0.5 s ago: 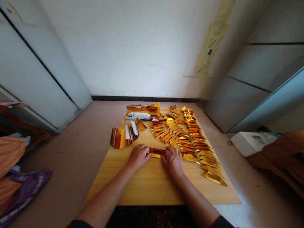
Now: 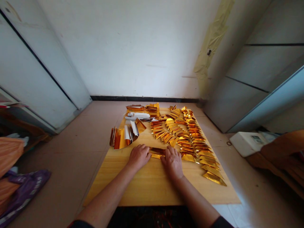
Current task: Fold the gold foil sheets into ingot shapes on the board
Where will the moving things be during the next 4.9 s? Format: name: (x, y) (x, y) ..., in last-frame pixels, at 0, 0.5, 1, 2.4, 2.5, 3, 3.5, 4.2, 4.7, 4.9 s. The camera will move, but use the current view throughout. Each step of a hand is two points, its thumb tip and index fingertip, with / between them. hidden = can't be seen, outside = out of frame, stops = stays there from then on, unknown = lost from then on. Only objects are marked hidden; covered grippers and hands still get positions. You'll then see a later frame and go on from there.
gold foil sheet with white backing: (157, 153) (157, 153) (156, 152) (157, 153) (156, 153) (152, 153) (155, 153) (154, 156) (153, 159) (151, 156)
left hand: (149, 153)/(147, 154) (151, 153)/(151, 154) (151, 157)/(152, 157) (151, 163)/(153, 159) (151, 163)/(154, 159) (150, 164)/(154, 159) (147, 166)/(151, 161) (145, 166)/(151, 162) (146, 169)/(153, 166) (145, 169)/(152, 167)
right hand: (163, 155)/(164, 153) (160, 159)/(160, 162) (163, 161)/(163, 163) (168, 152)/(167, 151) (167, 152)/(165, 151) (155, 156)/(155, 154) (164, 156)/(161, 155) (163, 153)/(160, 152) (161, 154)/(159, 153) (160, 153)/(158, 151)

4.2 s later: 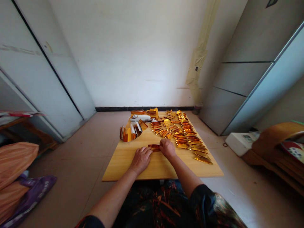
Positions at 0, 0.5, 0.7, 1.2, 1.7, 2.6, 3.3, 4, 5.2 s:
gold foil sheet with white backing: (155, 148) (155, 150) (153, 147) (154, 149) (152, 150) (152, 151) (153, 152) (153, 155) (155, 155)
left hand: (148, 156)/(153, 153) (149, 158)/(155, 155) (148, 158)/(154, 156) (148, 156)/(154, 150) (143, 154)/(145, 155) (145, 153)/(146, 150) (143, 155)/(148, 152) (149, 153)/(147, 156) (151, 156)/(154, 155)
right hand: (162, 146)/(160, 146) (161, 146)/(159, 146) (160, 145)/(158, 144) (160, 148)/(157, 148) (155, 154)/(152, 148) (160, 156)/(155, 154) (162, 156)/(157, 156) (159, 157)/(159, 159) (157, 149)/(154, 147)

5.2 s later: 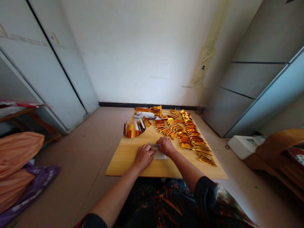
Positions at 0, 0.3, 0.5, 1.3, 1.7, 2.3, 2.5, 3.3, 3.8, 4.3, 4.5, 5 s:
left hand: (154, 154)/(156, 153) (153, 154)/(155, 153) (153, 153)/(156, 149) (152, 154)/(155, 153) (153, 156)/(157, 154) (155, 156)/(156, 157) (156, 158)/(157, 156) (155, 160)/(158, 158) (156, 160)/(159, 157) (158, 158)/(158, 157) (158, 155)/(157, 157) (153, 152)/(155, 153)
right hand: (160, 147)/(157, 145) (156, 151)/(157, 151) (156, 151)/(157, 152) (163, 155)/(162, 153) (163, 161)/(161, 156) (163, 158)/(161, 155) (163, 155)/(162, 155) (160, 153)/(161, 152) (162, 153)/(161, 152) (161, 153)/(161, 150) (163, 152)/(161, 151) (160, 156)/(159, 156)

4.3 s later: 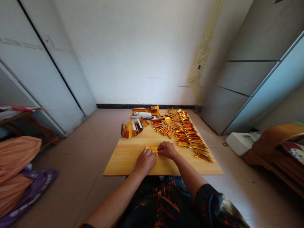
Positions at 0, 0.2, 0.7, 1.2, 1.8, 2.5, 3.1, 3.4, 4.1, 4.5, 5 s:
left hand: (155, 157)/(156, 157) (156, 155)/(155, 157) (151, 152)/(153, 153) (150, 152)/(153, 150) (148, 154)/(151, 155) (149, 157)/(152, 155) (149, 154)/(151, 155) (150, 154)/(151, 156) (146, 156)/(151, 155) stops
right hand: (159, 152)/(159, 150) (161, 151)/(159, 150) (158, 155)/(157, 156) (155, 157)/(153, 157) (153, 153)/(154, 155) (154, 154)/(153, 155) (153, 152)/(153, 153) (153, 150)/(154, 152) (152, 150)/(154, 150) stops

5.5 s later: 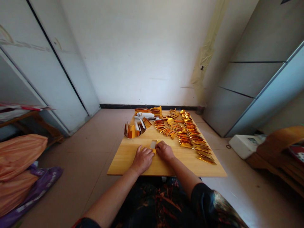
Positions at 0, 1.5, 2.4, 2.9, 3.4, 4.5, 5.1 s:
left hand: (151, 156)/(154, 156) (148, 150)/(150, 152) (152, 152)/(152, 151) (152, 152)/(152, 152) (151, 151)/(153, 151) (149, 155)/(151, 153) (150, 156)/(153, 154)
right hand: (157, 148)/(156, 149) (156, 155)/(155, 157) (158, 154)/(159, 154) (159, 151)/(160, 153) (159, 151)/(159, 153) (159, 151)/(159, 152) (157, 149)/(159, 150)

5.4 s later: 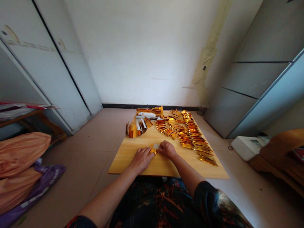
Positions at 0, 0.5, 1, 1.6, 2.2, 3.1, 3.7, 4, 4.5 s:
left hand: (151, 157)/(154, 154) (152, 157)/(156, 153) (152, 157)/(156, 153) (152, 151)/(153, 152) (148, 151)/(151, 152) (150, 155)/(153, 146) (150, 155)/(151, 154) stops
right hand: (158, 150)/(160, 149) (158, 150)/(160, 150) (160, 149)/(160, 149) (157, 153)/(156, 154) (158, 159)/(154, 152) (153, 155)/(152, 157) (154, 156)/(152, 157) (153, 154)/(152, 155) (153, 154)/(152, 154)

